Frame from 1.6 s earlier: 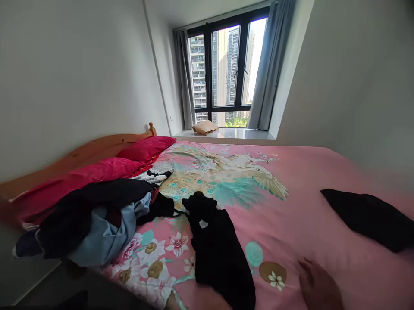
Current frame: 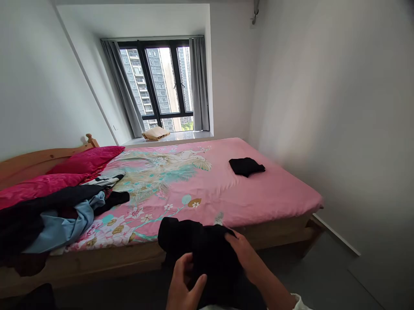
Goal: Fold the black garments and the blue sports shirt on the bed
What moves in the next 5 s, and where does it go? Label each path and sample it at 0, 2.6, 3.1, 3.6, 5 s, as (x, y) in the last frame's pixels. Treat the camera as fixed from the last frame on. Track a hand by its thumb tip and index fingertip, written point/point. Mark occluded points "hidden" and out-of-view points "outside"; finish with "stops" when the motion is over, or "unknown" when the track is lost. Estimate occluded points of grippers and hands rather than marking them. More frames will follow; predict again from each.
black shorts: (206, 250) hidden (234, 267) (219, 257) (219, 253)

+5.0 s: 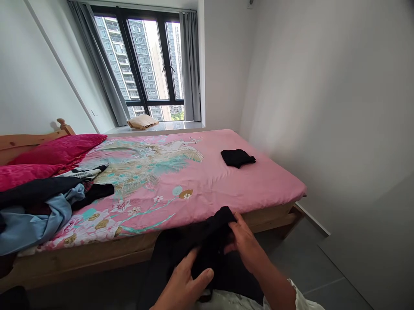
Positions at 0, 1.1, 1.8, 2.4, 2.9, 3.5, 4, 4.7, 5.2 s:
black shorts: (210, 244) (203, 241) (204, 242) (207, 249) (206, 254) (209, 254) (195, 250) (191, 251) (204, 272)
left hand: (208, 269)/(203, 244) (212, 260)/(212, 248) (195, 249)/(198, 241) (195, 265)/(198, 256) unknown
right hand: (227, 220)/(222, 214) (212, 235)/(215, 236) (218, 234)/(221, 234) (229, 228)/(226, 226) (231, 234)/(229, 232) (231, 231)/(229, 229) (225, 227)/(224, 220) (223, 240)/(219, 226) (234, 239)/(223, 234)

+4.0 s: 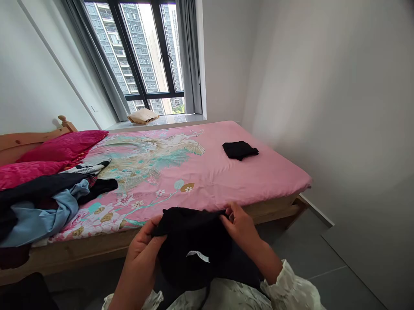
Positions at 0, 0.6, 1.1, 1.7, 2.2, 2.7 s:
black shorts: (194, 243) (192, 243) (204, 263) (204, 257) (201, 259) (200, 253)
left hand: (170, 230)/(167, 214) (153, 245)/(153, 223) unknown
right hand: (225, 220)/(224, 213) (223, 233)/(219, 218) (234, 232)/(223, 227) (244, 239)/(232, 235) (228, 238)/(217, 229) (220, 243)/(209, 236)

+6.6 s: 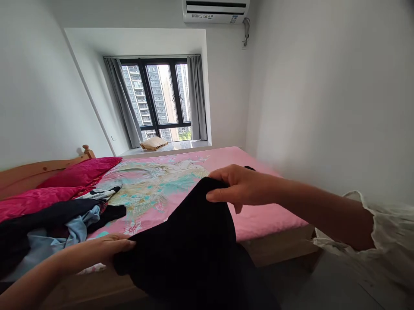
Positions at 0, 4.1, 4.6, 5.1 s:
black shorts: (191, 251) hidden hidden outside

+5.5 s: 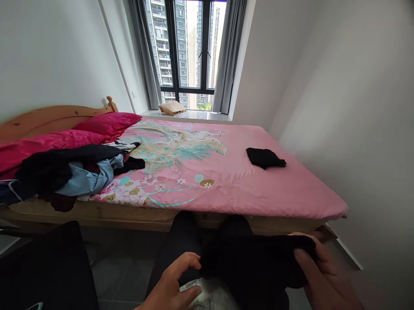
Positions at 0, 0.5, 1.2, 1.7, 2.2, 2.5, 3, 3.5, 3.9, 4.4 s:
black shorts: (256, 267) (254, 259) (212, 144) (226, 173) (206, 122) (210, 167) (204, 205) (206, 206) (205, 206) (206, 215)
left hand: (192, 288)/(200, 267) (202, 252)/(203, 249) unknown
right hand: (295, 249)/(287, 232) (307, 233)/(300, 225) (352, 83)/(343, 86) (369, 90)/(353, 100) (277, 97)/(273, 98) (256, 184)/(251, 178) (250, 242)/(244, 233) (245, 247)/(243, 235) (252, 244)/(244, 235) (258, 271)/(243, 251)

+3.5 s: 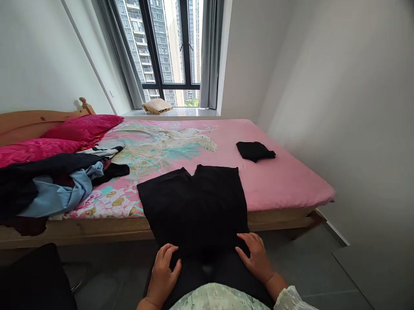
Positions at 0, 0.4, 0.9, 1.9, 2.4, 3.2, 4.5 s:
black shorts: (197, 209) (197, 210) (199, 219) (218, 262) (203, 252) (204, 259) (207, 270)
left hand: (176, 258)/(178, 248) (167, 258)/(176, 247) (157, 284)/(172, 263) unknown
right hand: (241, 247)/(238, 236) (247, 243)/(239, 235) (255, 271)/(239, 252) (320, 207)/(303, 196) (231, 213)/(226, 217) (208, 265)/(203, 252) (226, 260)/(219, 224)

